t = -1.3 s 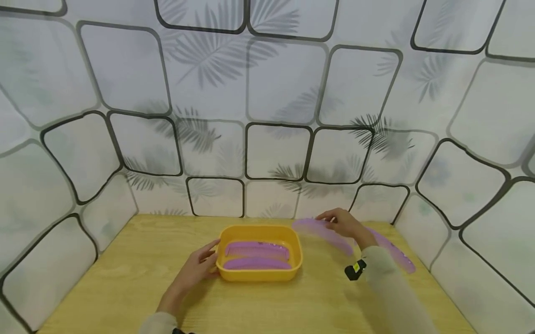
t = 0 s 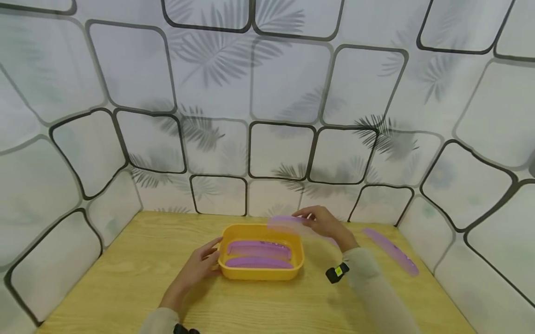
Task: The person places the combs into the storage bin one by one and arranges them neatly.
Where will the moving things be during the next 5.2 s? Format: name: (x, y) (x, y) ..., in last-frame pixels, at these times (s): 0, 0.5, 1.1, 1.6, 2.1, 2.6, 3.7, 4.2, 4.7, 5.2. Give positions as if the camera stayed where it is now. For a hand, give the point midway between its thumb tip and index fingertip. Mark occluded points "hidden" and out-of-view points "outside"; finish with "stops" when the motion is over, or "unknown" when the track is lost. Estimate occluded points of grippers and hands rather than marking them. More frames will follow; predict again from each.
translucent purple comb: (299, 227) (283, 233) (269, 236) (261, 244) (260, 251) (260, 255) (260, 261) stops
right hand: (298, 219) (280, 225) (269, 229) (262, 234) (261, 243) (260, 248) (262, 254) (264, 254) (265, 252) (278, 236)

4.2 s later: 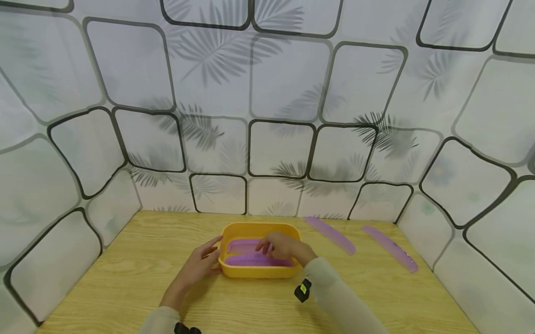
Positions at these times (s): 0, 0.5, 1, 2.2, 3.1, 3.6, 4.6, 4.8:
right hand: (264, 252) (265, 251) (278, 235) (325, 231) (337, 235) (336, 233) stops

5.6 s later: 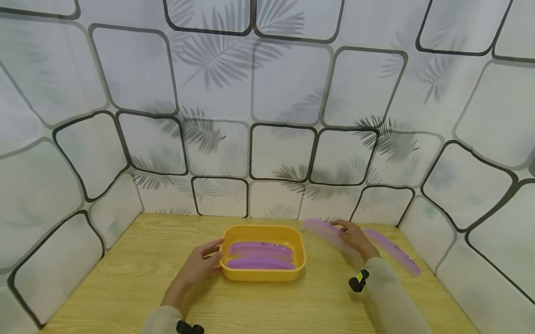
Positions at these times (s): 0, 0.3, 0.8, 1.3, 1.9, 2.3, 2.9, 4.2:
translucent purple comb: (329, 234) (329, 233) (328, 231) (327, 229) (323, 226) (317, 225) (312, 226) (289, 237)
right hand: (334, 229) (333, 228) (333, 226) (332, 223) (327, 219) (321, 219) (313, 218) (291, 231)

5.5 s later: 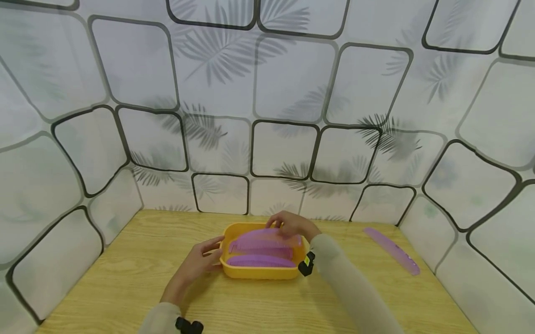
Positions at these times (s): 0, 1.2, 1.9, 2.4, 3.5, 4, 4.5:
translucent purple comb: (268, 238) (262, 244) stops
right hand: (273, 231) (269, 237) (272, 238) (283, 232) (340, 236) (361, 241) (376, 241)

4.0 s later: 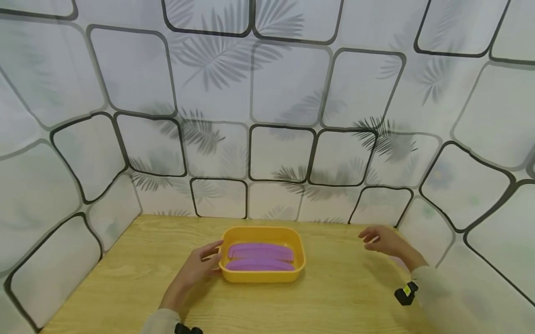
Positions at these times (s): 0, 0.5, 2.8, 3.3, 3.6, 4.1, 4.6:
translucent purple comb: (392, 251) (392, 251) hidden (383, 255) (382, 253) (374, 249) (363, 242)
right hand: (360, 243) (375, 243) unknown

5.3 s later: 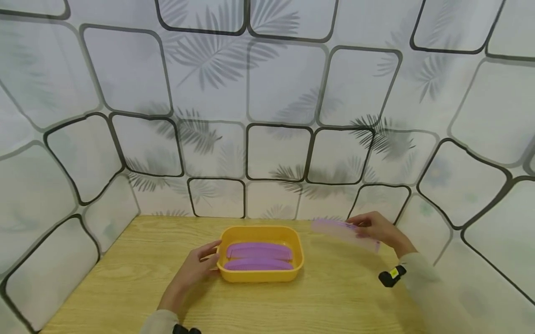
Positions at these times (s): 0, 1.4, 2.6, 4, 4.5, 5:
translucent purple comb: (346, 233) (308, 233) (284, 242) (266, 251) (262, 255) (261, 258)
right hand: (349, 226) (312, 226) (288, 234) (270, 242) (267, 247) (265, 251)

